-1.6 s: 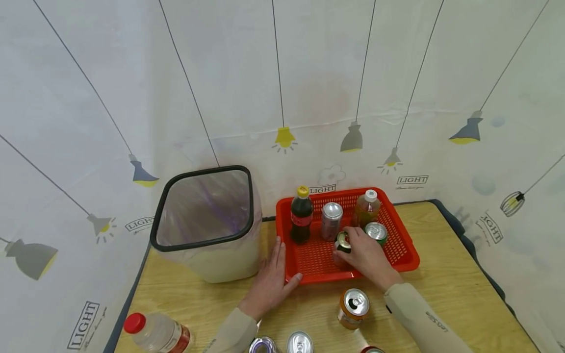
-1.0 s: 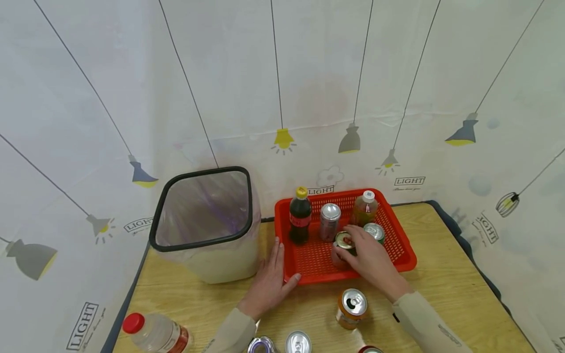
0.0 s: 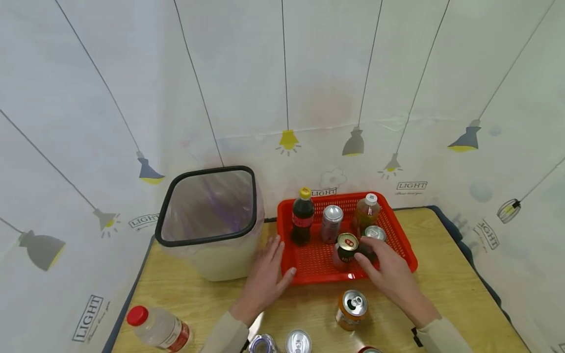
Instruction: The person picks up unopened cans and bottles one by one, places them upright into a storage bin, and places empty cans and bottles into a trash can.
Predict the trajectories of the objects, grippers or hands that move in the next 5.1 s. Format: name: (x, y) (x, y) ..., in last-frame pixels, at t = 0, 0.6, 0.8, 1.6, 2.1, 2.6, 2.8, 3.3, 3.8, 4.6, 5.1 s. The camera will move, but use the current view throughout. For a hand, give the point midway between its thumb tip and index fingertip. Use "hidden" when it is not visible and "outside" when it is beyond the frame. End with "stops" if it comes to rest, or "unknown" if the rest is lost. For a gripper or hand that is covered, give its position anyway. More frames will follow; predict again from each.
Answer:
orange soda can: (351, 309) (351, 309) (351, 309) (351, 309) (352, 308) (359, 295) (357, 282) (312, 227) (247, 194) (232, 213) (242, 226)
left hand: (290, 250) (223, 223) (194, 215) (181, 220) (182, 221) unknown
right hand: (355, 244) (360, 248) (360, 252) (352, 287) (342, 298) (348, 284) (349, 271) (306, 223) (244, 189) (226, 202) (242, 197)

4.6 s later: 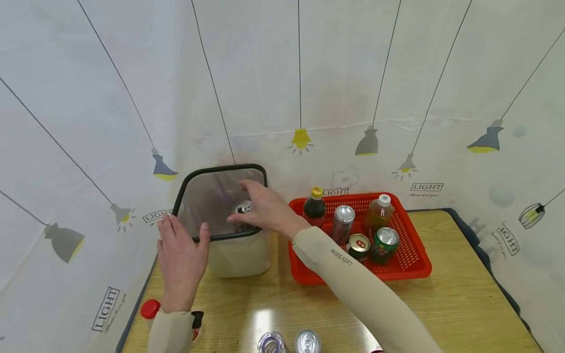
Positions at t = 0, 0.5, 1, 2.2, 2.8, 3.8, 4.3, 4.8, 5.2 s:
orange soda can: (244, 211) (256, 235) stops
red cola can: outside outside outside outside outside (379, 335) (372, 279) (330, 221) (284, 198)
right hand: (238, 200) (255, 195) (311, 233) (362, 332) (365, 345) (366, 320) (362, 270) (325, 214) (276, 195)

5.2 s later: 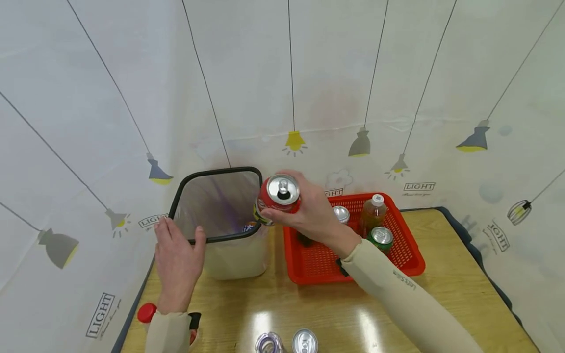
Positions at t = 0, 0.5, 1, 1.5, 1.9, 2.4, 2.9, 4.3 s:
red cola can: (277, 198) (240, 199) (242, 205) hidden hidden hidden hidden hidden
right hand: (270, 195) (235, 197) (239, 204) (244, 203) (266, 216) (284, 253) (299, 277) (292, 327)

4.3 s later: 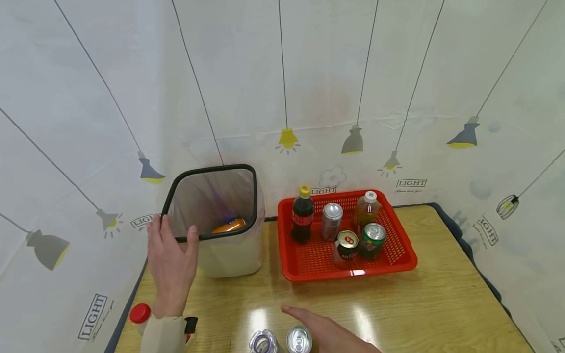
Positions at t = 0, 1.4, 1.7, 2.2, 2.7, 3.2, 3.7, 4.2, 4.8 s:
slim green can with silver top: (299, 340) (336, 302) (347, 280) (336, 246) (324, 237) (319, 241) (315, 249) stops
left hand: (185, 219) (247, 250) (286, 267) (289, 260) (290, 261) unknown
right hand: (287, 324) (325, 291) (338, 268) (328, 236) (316, 226) (311, 232) (307, 240) (309, 237) (323, 245)

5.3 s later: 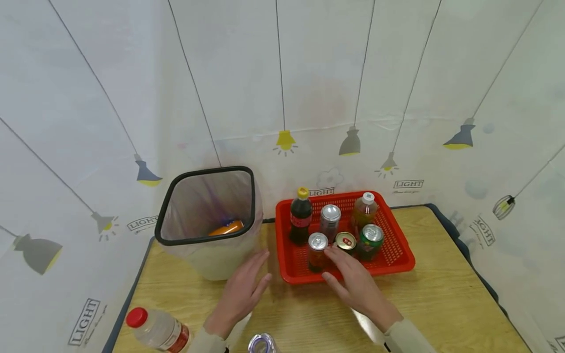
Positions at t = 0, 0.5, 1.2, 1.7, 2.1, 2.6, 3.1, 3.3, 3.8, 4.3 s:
clear purple-tinted plastic bottle: (261, 344) (261, 344) (261, 344) (261, 344) (261, 344) (265, 342) (263, 294) (253, 271) (219, 217) (209, 198)
left hand: (272, 259) (255, 257) (249, 262) (259, 296) unknown
right hand: (323, 258) (322, 261) (323, 262) (323, 266) (324, 269) stops

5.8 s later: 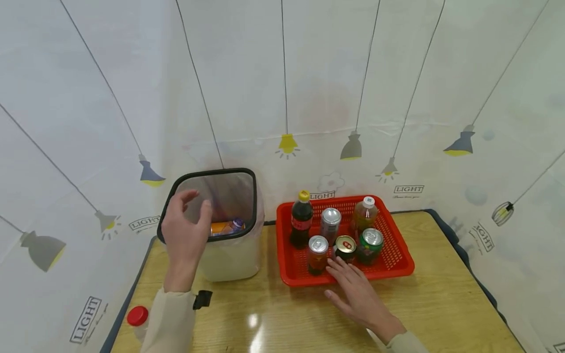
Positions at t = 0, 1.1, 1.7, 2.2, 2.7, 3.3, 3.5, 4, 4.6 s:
clear water bottle with red cap and label: (140, 323) (140, 323) (140, 323) (163, 329) (165, 328) (193, 313) (210, 310) (255, 285) (289, 242)
left hand: (206, 196) (144, 266) (159, 293) (171, 297) (171, 298) (205, 286) (221, 283) (266, 264) (300, 224)
right hand: (324, 275) (324, 275) (324, 275) (323, 275) (334, 271) (384, 264) (389, 266) stops

